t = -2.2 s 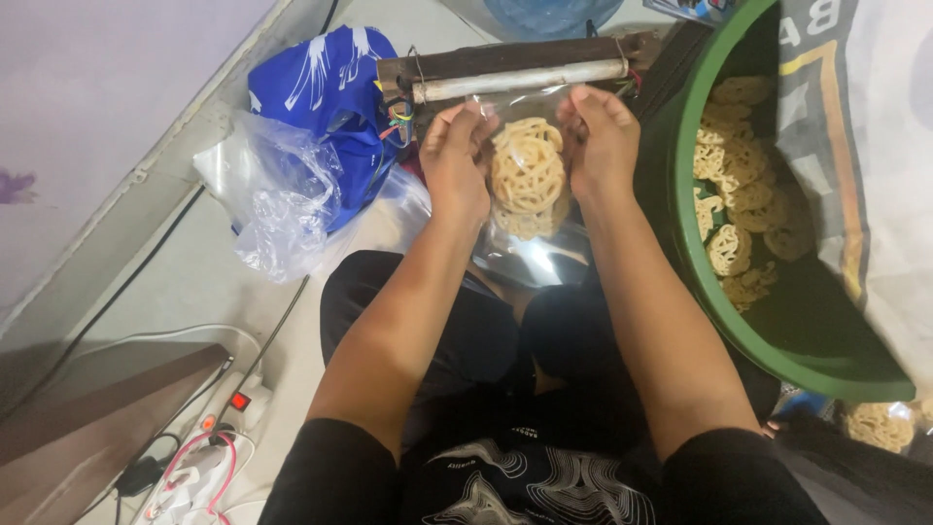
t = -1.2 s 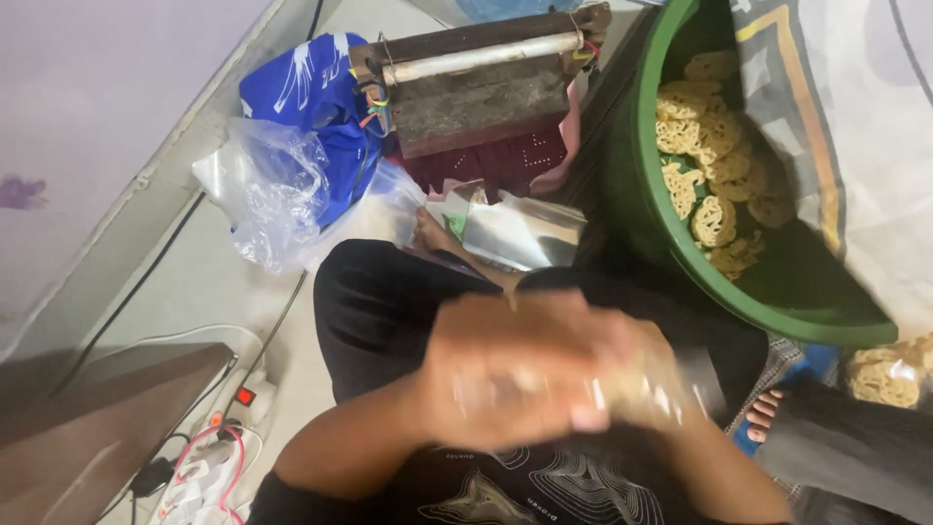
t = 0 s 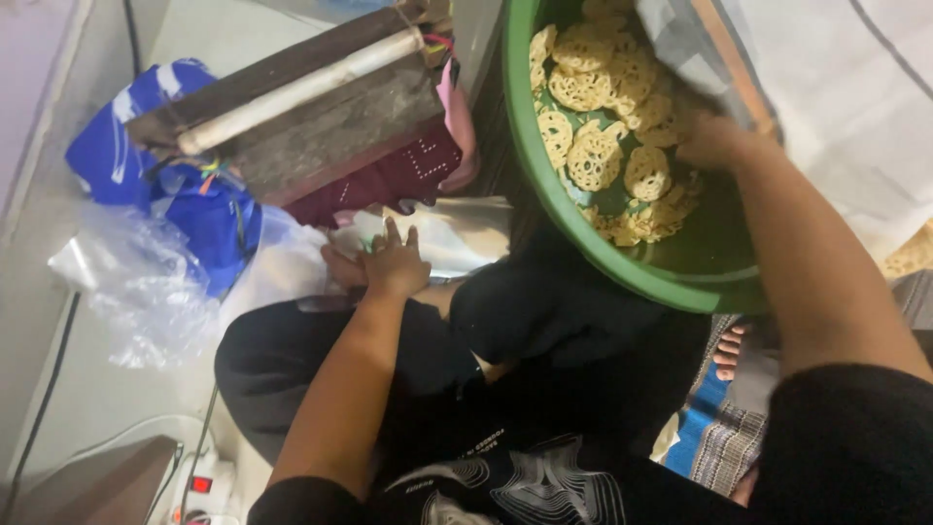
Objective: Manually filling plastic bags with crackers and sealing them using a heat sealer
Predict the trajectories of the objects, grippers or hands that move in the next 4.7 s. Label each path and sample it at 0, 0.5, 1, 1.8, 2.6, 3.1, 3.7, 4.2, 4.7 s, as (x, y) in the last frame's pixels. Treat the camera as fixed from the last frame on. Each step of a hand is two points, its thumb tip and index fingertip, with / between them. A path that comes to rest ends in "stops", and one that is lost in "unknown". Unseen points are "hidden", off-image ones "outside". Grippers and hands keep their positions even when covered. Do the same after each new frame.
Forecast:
clear plastic bag: (455, 236) (455, 236) (470, 229) (453, 326) (511, 248) (459, 303) (470, 353) (491, 339) (477, 330)
pair of round lattice crackers: hidden hidden (590, 140) (686, 200) (570, 280) (567, 290) (496, 358) (506, 342) (519, 353)
left hand: (429, 264)/(412, 230) (438, 252)/(414, 222) (432, 230)/(442, 214) (388, 327)/(378, 259) (454, 358)/(452, 320) (386, 351)/(398, 331) (421, 356)/(454, 343) (462, 361)/(468, 335) (441, 358)/(453, 328)
right hand: (679, 160)/(697, 138) (659, 106)/(672, 116) (603, 144)/(601, 113) (707, 206)/(725, 173) (596, 297)/(618, 235) (594, 305)/(606, 249) (538, 376)/(543, 372) (557, 358)/(544, 351) (606, 357)/(605, 365)

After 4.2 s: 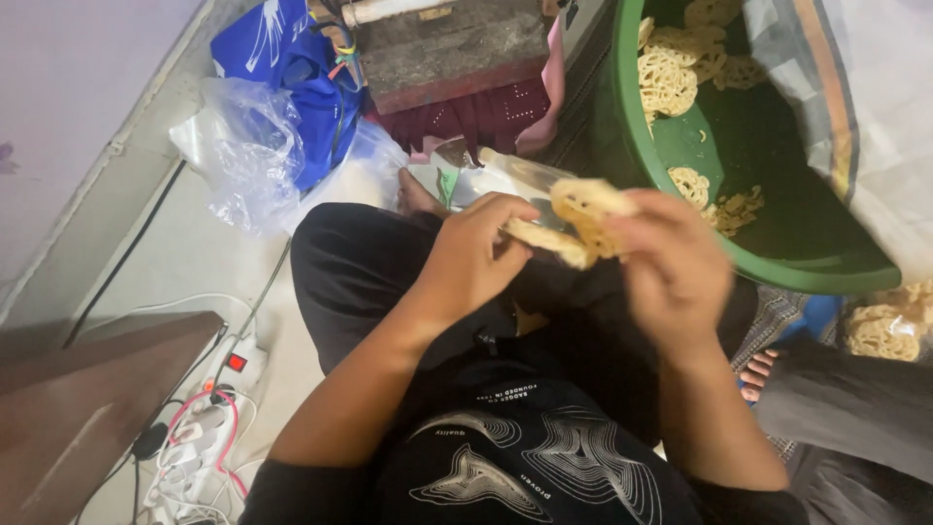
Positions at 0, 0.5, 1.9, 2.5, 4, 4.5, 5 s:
clear plastic bag: (547, 248) (534, 239) (534, 273) (534, 287) (497, 214) (492, 222) (497, 209)
pair of round lattice crackers: (573, 223) (584, 231) (536, 271) (517, 302) (493, 228) (489, 237) (494, 222)
handful of round lattice crackers: hidden hidden hidden hidden (654, 163) (640, 163) (657, 135)
left hand: (524, 246)/(536, 220) (506, 240)/(523, 214) (504, 299)/(511, 245) (512, 298)/(533, 274) (481, 212)/(486, 199) (468, 220)/(472, 205) (495, 209)/(500, 190)
right hand: (619, 237)/(611, 223) (667, 231)/(668, 229) (582, 246)/(601, 216) (665, 178)/(644, 171) (646, 157)/(663, 142) (635, 165)/(654, 154) (658, 129)/(682, 142)

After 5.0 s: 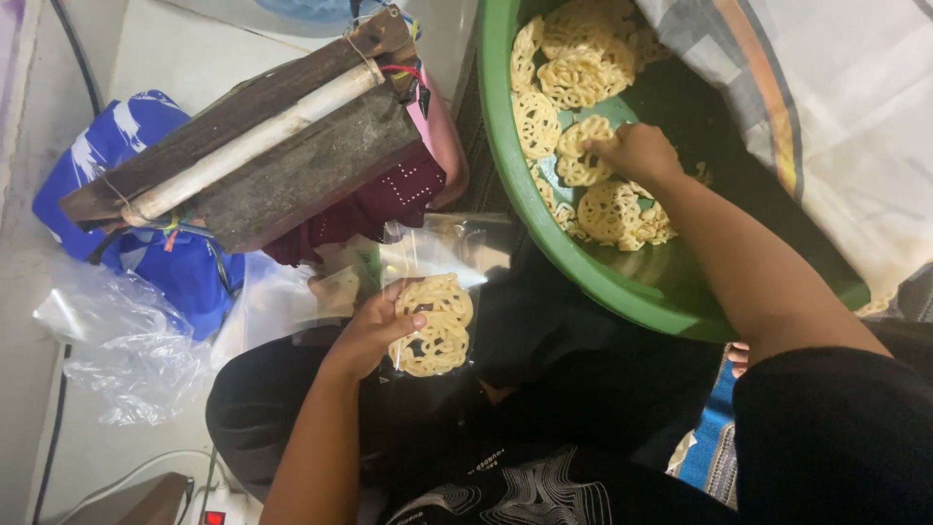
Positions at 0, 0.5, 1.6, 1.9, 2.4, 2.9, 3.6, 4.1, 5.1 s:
clear plastic bag: (430, 306) (430, 312) (447, 339) (466, 431) (468, 509) (462, 498) (450, 467) (419, 486) (320, 246)
pair of round lattice crackers: (430, 325) (431, 330) (440, 342) (459, 443) (471, 522) outside (451, 473) (422, 494) (344, 279)
handful of round lattice crackers: (585, 150) (573, 168) (534, 224) (481, 390) (472, 488) (448, 489) (446, 461) (417, 481) (299, 225)
left hand: (425, 317)/(428, 280) (423, 323)/(429, 286) (443, 369)/(433, 303) (460, 454)/(460, 385) (477, 518)/(485, 445) (452, 509)/(453, 447) (381, 496)/(398, 492) (345, 509)/(348, 503) (210, 206)/(215, 206)
right hand: (583, 148)/(615, 148) (561, 166)/(599, 161) (539, 232)/(542, 205) (494, 397)/(478, 366) outside/(470, 486) (518, 484)/(517, 420) (539, 420)/(543, 420) (501, 439)/(514, 437) (314, 141)/(325, 145)

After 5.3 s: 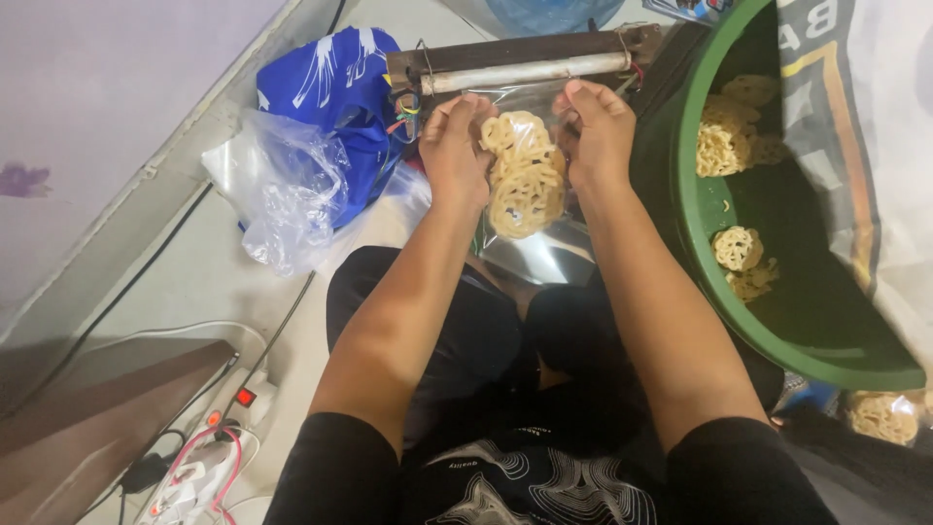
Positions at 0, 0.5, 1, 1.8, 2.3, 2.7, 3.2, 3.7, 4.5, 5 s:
clear plastic bag: (522, 165) (522, 164) (550, 269) (580, 326) outside hidden hidden hidden hidden hidden
pair of round lattice crackers: (525, 198) (524, 196) (550, 276) (576, 356) (909, 318) hidden hidden hidden hidden hidden
handful of round lattice crackers: (518, 141) (518, 142) (536, 194) (578, 310) outside hidden hidden hidden hidden hidden
clear plastic bag: hidden hidden hidden hidden hidden (545, 244) (545, 244) (545, 244) (584, 353) (556, 305)
pair of round lattice crackers: hidden hidden hidden hidden hidden (800, 264) (742, 242) (728, 235) (703, 223) (785, 276)
left hand: (472, 98)/(470, 103) (471, 97)/(470, 104) (544, 232)/(545, 228) (612, 324)/(597, 275) (590, 306)/(587, 241) (525, 263)/(519, 237) (503, 297)/(489, 256) (492, 250)/(495, 244) (575, 326)/(566, 285) (575, 304)/(576, 271)
right hand: (571, 84)/(570, 92) (572, 83)/(570, 89) (560, 232)/(551, 217) (568, 368)/(582, 321) (863, 373)/(878, 292) (904, 301)/(914, 284) (744, 247)/(744, 221) (740, 226)/(748, 217) (726, 228)/(716, 215) (816, 309)/(809, 280)

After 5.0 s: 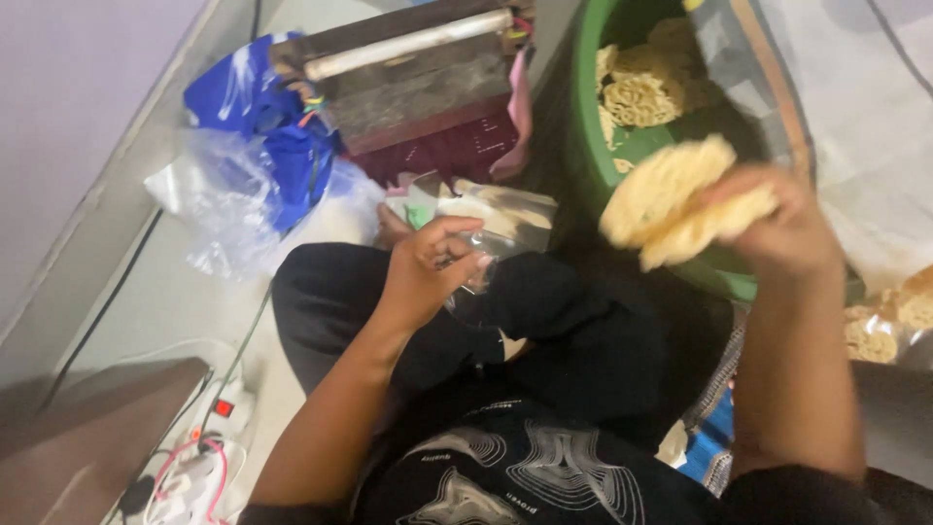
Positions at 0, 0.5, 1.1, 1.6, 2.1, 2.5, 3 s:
clear plastic bag: (488, 270) (488, 287) (490, 294) (531, 301) (521, 274) (511, 266) (518, 341)
pair of round lattice crackers: (682, 201) (539, 267) (555, 289) (539, 298) (554, 288) (513, 259) (518, 356)
left hand: (486, 260)/(484, 229) (450, 292)/(461, 276) (442, 260)/(460, 264) (519, 283)/(536, 264) (503, 282)/(532, 252) (496, 273)/(515, 229) (507, 375)/(522, 331)
right hand: (713, 227)/(700, 200) (568, 307)/(548, 266) (585, 343)/(575, 284) (565, 323)/(545, 300) (580, 317)/(564, 282) (520, 302)/(517, 255) (548, 316)/(542, 294)

